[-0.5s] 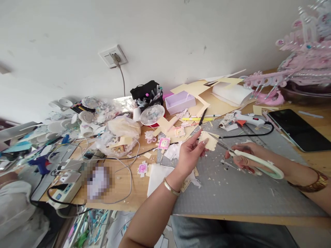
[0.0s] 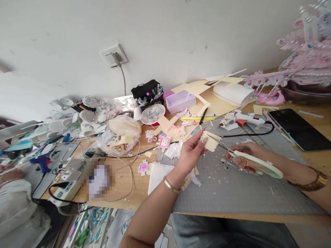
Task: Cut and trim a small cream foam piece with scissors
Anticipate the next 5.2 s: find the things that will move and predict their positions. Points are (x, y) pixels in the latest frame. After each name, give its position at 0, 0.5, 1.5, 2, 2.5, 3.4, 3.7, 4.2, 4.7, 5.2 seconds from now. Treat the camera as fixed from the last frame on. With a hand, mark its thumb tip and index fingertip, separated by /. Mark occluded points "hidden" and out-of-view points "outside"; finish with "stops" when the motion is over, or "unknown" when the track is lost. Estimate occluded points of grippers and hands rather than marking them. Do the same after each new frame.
small cream foam piece: (210, 141) (210, 140) (219, 147) (222, 152) (219, 148) (218, 146) (215, 144) stops
scissors with pale green handles: (241, 155) (240, 155) (246, 140) (246, 142) (249, 138) (251, 139) (241, 150) (240, 152) stops
left hand: (210, 139)/(205, 129) (207, 137)/(205, 131) (222, 147)/(210, 147) (223, 146)/(220, 160) (219, 143)/(218, 155) (217, 142)/(212, 150) (213, 140)/(207, 146) (212, 139)/(206, 148) (213, 140)/(208, 150) (215, 141)/(209, 150)
right hand: (226, 158)/(227, 160) (227, 159)/(228, 160) (231, 148)/(233, 139) (229, 151)/(234, 141) (231, 146)/(236, 137) (234, 146)/(239, 135) (231, 154)/(233, 159) (228, 160)/(236, 162) (228, 159)/(238, 162) (227, 159)/(234, 161)

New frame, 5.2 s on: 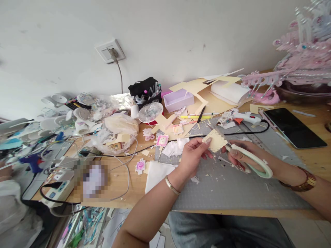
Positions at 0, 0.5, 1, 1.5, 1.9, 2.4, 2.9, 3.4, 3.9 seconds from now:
small cream foam piece: (215, 141) (213, 141) (212, 141) (209, 140) (209, 137) (207, 137) (200, 133) (206, 138) (206, 138)
left hand: (213, 139)/(207, 147) (211, 137)/(205, 148) (209, 136)/(204, 148) (204, 135)/(200, 145) (210, 136)/(207, 147) (210, 137)/(208, 147) (197, 129)/(196, 142) (205, 133)/(201, 146) (204, 132)/(199, 147)

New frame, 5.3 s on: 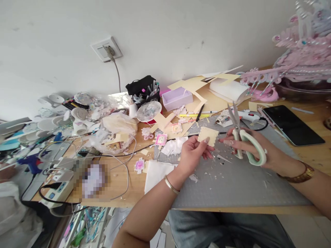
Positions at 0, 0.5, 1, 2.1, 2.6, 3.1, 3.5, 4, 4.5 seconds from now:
small cream foam piece: (208, 136) (215, 142) (216, 148) (210, 141) (212, 142) stops
scissors with pale green handles: (242, 135) (245, 133) (243, 137) (236, 148) (235, 150) stops
left hand: (211, 137)/(205, 144) (221, 145)/(213, 149) (220, 143)/(211, 152) (211, 137)/(203, 141) (212, 138)/(203, 145) (213, 139)/(205, 145) (213, 139)/(205, 147) stops
right hand: (226, 143)/(228, 137) (226, 140)/(231, 134) (225, 146)/(231, 137) (224, 153)/(224, 155) (222, 155)/(225, 158) (221, 158)/(228, 162) stops

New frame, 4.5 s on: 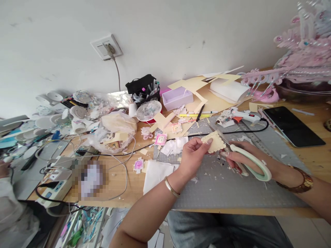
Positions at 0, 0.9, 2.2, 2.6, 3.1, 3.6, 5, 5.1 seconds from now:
small cream foam piece: (214, 142) (209, 141) (203, 134) (203, 132) stops
scissors with pale green handles: (234, 149) (235, 151) hidden (232, 150) (232, 151) (231, 151) (229, 154) (229, 155)
left hand: (215, 140)/(205, 148) (210, 137)/(201, 144) (211, 138)/(202, 134) (208, 136)/(200, 142) (207, 136)/(198, 140) (206, 135)/(197, 137) (198, 130)/(195, 126) (197, 130)/(196, 125)
right hand: (220, 157)/(229, 163) (220, 155)/(224, 157) unknown

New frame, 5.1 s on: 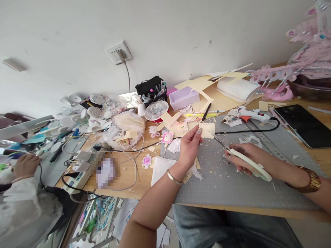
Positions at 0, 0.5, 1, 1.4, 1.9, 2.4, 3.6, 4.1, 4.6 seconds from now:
small cream foam piece: (207, 130) (202, 128) (211, 136) (214, 139) (214, 141) (214, 141) (216, 146) (217, 146) (202, 128)
scissors with pale green handles: (235, 154) (240, 153) (240, 156) (241, 158) (241, 160) (241, 160) (241, 163) (242, 163) hidden
left hand: (203, 128)/(201, 124) (198, 126)/(196, 123) (207, 131)/(208, 128) (210, 134)/(212, 131) (211, 135)/(212, 133) (211, 136)/(213, 133) (213, 138)/(218, 137) (212, 137)/(218, 137) (197, 126)/(196, 121)

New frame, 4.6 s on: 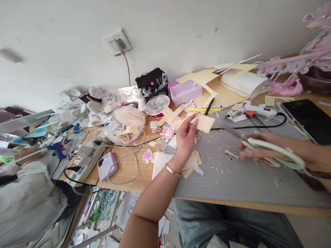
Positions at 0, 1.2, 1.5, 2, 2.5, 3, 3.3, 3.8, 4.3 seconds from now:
small cream foam piece: (205, 123) (216, 131) (218, 132) (220, 135) (225, 138) (218, 134) (216, 132) stops
scissors with pale green handles: hidden (249, 128) (249, 128) (249, 129) (249, 127) (257, 123) (253, 134) (244, 145) (243, 145)
left hand: (200, 121)/(198, 116) (226, 139)/(217, 139) (226, 139)/(215, 140) (228, 139)/(216, 144) (224, 144)/(223, 146) (228, 138)/(218, 140) (224, 135)/(217, 137) stops

